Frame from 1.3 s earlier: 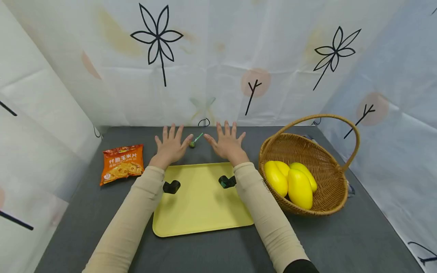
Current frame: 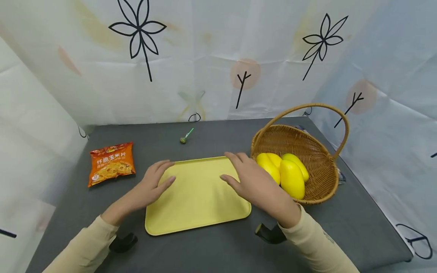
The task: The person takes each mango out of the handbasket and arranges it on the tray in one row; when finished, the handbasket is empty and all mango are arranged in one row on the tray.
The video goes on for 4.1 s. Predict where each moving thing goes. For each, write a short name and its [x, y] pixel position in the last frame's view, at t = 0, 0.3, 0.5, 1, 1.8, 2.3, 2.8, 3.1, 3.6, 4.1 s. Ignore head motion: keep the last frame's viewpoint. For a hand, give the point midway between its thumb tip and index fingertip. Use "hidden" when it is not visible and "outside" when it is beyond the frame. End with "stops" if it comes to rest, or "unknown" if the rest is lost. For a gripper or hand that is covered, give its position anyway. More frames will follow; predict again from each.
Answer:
yellow mango: [292, 180] [292, 180] [292, 180] [289, 176] [291, 175] [293, 166] [287, 160] [273, 160] [238, 172] [227, 176]
left hand: [173, 170] [162, 186] [157, 189] [156, 193] stops
right hand: [223, 165] [273, 166] [288, 168] [290, 175] [292, 173] [293, 165] [286, 159] [272, 159] [236, 171] [227, 177]

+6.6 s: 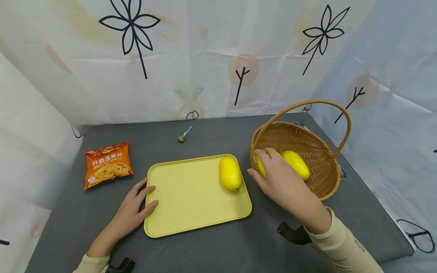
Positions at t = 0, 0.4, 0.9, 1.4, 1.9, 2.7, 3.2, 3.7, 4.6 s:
yellow mango: [263, 167] [263, 167] [266, 168] [266, 167] [266, 168] [268, 167] [273, 162] [272, 160] [227, 165]
right hand: [251, 164] [271, 154] [265, 163] [266, 165] [266, 166] [267, 163] [273, 160] [273, 156] [229, 160]

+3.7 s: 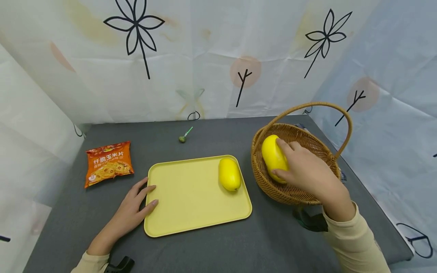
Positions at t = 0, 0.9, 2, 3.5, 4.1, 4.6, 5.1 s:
yellow mango: [275, 159] [233, 162] [203, 176] [208, 178] stops
right hand: [274, 157] [231, 161] [199, 175] [205, 181] [205, 178] [206, 178] [233, 173]

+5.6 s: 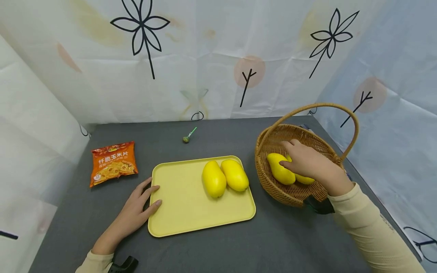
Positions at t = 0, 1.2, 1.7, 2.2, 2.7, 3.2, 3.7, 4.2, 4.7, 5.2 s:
yellow mango: [281, 169] [279, 168] [279, 168] [279, 168] [278, 166] [280, 165] [281, 165] [285, 164] [278, 165] [246, 164]
right hand: [279, 155] [277, 164] [277, 166] [277, 165] [276, 164] [278, 162] [280, 163] [284, 162] [276, 164] [244, 164]

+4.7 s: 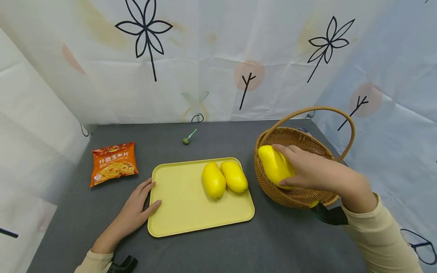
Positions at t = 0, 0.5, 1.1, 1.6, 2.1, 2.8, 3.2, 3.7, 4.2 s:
yellow mango: [277, 166] [246, 165] [209, 174] [192, 177] [186, 179] [189, 181] stops
right hand: [274, 165] [244, 165] [207, 173] [191, 175] [183, 179] [185, 180] [186, 179] [187, 180] [193, 174]

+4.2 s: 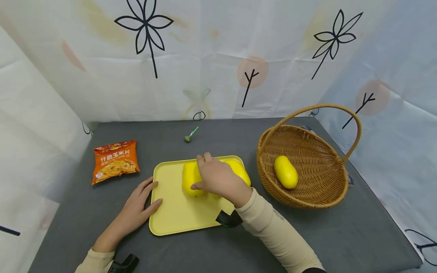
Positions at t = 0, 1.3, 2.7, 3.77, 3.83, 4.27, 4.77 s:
yellow mango: [285, 172] [286, 172] [287, 170] [290, 165] [290, 164] [289, 160] [277, 164]
right hand: [194, 172] [285, 161] [282, 164] [284, 158] [285, 157] [285, 153] [272, 159]

